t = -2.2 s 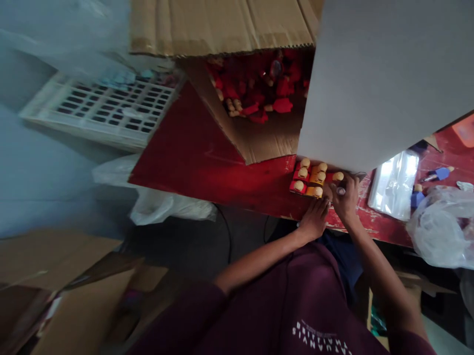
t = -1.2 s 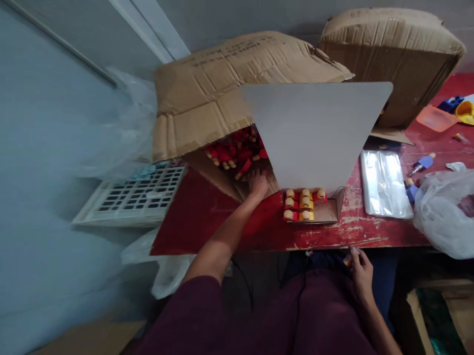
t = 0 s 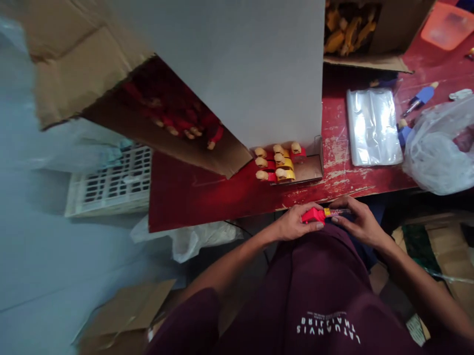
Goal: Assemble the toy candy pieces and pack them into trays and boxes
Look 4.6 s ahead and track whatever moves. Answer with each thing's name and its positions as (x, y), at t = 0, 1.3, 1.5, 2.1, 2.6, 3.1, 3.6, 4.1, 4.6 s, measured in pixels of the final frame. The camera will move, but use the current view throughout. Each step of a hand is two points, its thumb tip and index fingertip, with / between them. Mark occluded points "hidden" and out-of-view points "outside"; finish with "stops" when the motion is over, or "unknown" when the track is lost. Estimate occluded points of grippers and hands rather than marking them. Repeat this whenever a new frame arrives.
red toy with beige tip: (313, 215) (321, 231) (321, 233) (319, 231) (316, 229) (317, 226) (338, 187) (329, 184) (305, 174)
clear candy tube with yellow cap: (335, 212) (340, 226) (336, 226) (334, 229) (330, 229) (331, 227) (350, 211) (310, 191) hidden
left hand: (324, 226)/(324, 214) (324, 237)/(328, 225) (319, 240)/(325, 225) (322, 237)/(325, 228) (321, 238)/(322, 228) (320, 234)/(318, 227) (323, 209)/(319, 193) (317, 194)/(317, 179) (319, 196)/(316, 181)
right hand: (334, 218)/(331, 210) (332, 225)/(335, 230) (328, 224)/(337, 233) (330, 231)/(329, 229) (326, 236)/(325, 229) (326, 227)/(332, 235) (351, 203)/(342, 217) (329, 191)/(334, 184) (312, 176)/(306, 168)

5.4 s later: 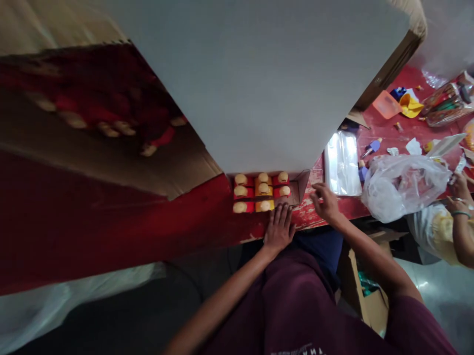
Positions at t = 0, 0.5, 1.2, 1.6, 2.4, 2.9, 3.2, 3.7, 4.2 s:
cardboard display tray with tall white back panel: (263, 138) (263, 138) (263, 138) (263, 138) (263, 138) (263, 138) (263, 138) (274, 139) (173, 150)
blue toy with beige tip: (375, 146) (375, 146) (363, 192) (307, 212) (284, 205) (283, 202) (283, 199) (235, 219) (235, 219)
left hand: (293, 225)/(291, 208) (292, 223)/(291, 207) (295, 223)/(292, 206) (292, 221)/(289, 207) (290, 220)/(289, 207) (290, 222)/(289, 207) (290, 222)/(289, 208) (231, 214)/(234, 202) (161, 251)/(186, 225)
right hand: (310, 191)/(310, 186) (363, 152)/(372, 150) (366, 191)/(359, 187) (307, 219)/(310, 207) (283, 208)/(281, 199) (276, 205)/(286, 185) (275, 198)/(285, 180) (305, 201)/(302, 192) (261, 210)/(262, 198)

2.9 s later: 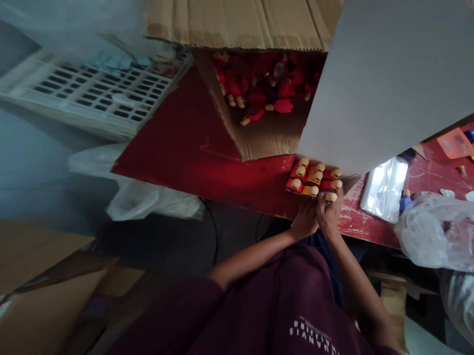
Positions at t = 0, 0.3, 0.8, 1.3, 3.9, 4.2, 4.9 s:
cardboard display tray with tall white back panel: (344, 138) (344, 138) (341, 143) (274, 128) (267, 147) stops
blue toy with beige tip: (328, 197) (327, 195) (283, 195) stops
left hand: (318, 221)/(322, 206) (318, 221)/(321, 207) (280, 191)/(283, 183) (231, 196)/(247, 186) (351, 239)/(358, 234) (361, 244)/(368, 239) (334, 215)/(329, 207)
right hand: (322, 197)/(336, 183) (322, 192)/(334, 179) (342, 207)/(339, 198) (303, 198)/(305, 188) (376, 282)/(371, 282) unknown

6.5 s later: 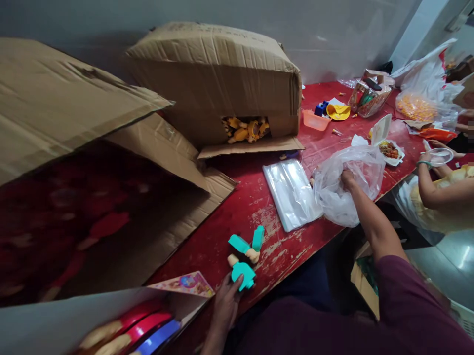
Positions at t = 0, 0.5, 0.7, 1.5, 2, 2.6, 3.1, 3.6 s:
teal toy with beige tip: (243, 275) (230, 296) (229, 298) (210, 321) (217, 311) (226, 301) (233, 297) (227, 296)
clear candy tube with yellow cap: hidden hidden (349, 204) (251, 311) (251, 304) (250, 310) (256, 306) (251, 305)
left hand: (244, 274)/(242, 271) (237, 290)/(228, 282) (230, 285)/(230, 276) (205, 302)/(209, 293) (216, 294)/(217, 287) (221, 286)/(222, 281) (229, 285)/(228, 278) (224, 282)/(226, 275)

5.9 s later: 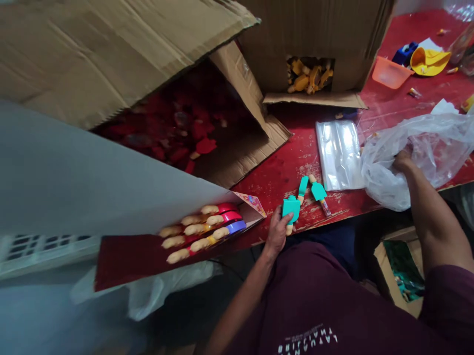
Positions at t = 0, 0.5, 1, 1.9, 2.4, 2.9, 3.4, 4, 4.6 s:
teal toy with beige tip: (291, 209) (296, 218) (315, 232) (294, 257) (300, 263) (302, 265) (308, 261) (310, 256) (307, 247)
clear candy tube with yellow cap: hidden hidden (353, 205) (325, 246) (328, 256) (329, 259) (332, 257) (329, 253) (330, 246)
left hand: (293, 212)/(290, 208) (299, 219)/(297, 212) (320, 236)/(317, 218) (305, 264)/(301, 253) (310, 271)/(303, 264) (312, 273)/(303, 267) (312, 270)/(309, 260) (312, 265)/(311, 254) (313, 256)/(313, 244)

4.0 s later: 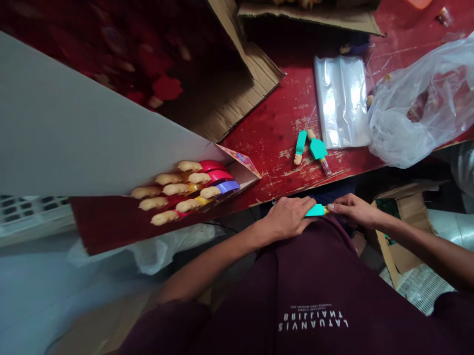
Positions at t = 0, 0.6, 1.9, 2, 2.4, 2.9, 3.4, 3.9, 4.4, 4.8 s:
teal toy with beige tip: (315, 210) (312, 201) (302, 163) (304, 162) (284, 176) stops
teal toy with beige tip: (301, 143) (301, 143) (301, 143) (301, 143) (296, 144) (313, 155) (312, 179) (301, 196) (305, 210) (308, 222)
clear candy tube with yellow cap: (332, 209) (333, 203) (308, 164) stops
clear candy tube with yellow cap: hidden hidden hidden hidden hidden outside (361, 155) (336, 179) (339, 199) (334, 216)
left hand: (315, 219)/(313, 210) (316, 211)/(315, 201) (300, 161)/(288, 144) (302, 156)/(288, 139) (299, 148)/(292, 144) (315, 162)/(309, 156) (314, 191)/(313, 172) (302, 206)/(303, 183) (307, 216)/(309, 204) (312, 228)/(313, 218)
right hand: (327, 207)/(334, 220) (330, 207)/(329, 204) (401, 122)/(398, 120) (400, 123)/(397, 121) (401, 122)/(398, 122) (462, 98)/outside (363, 166)/(359, 145) (335, 193)/(330, 176) (339, 211)/(326, 200) (338, 226)/(329, 220)

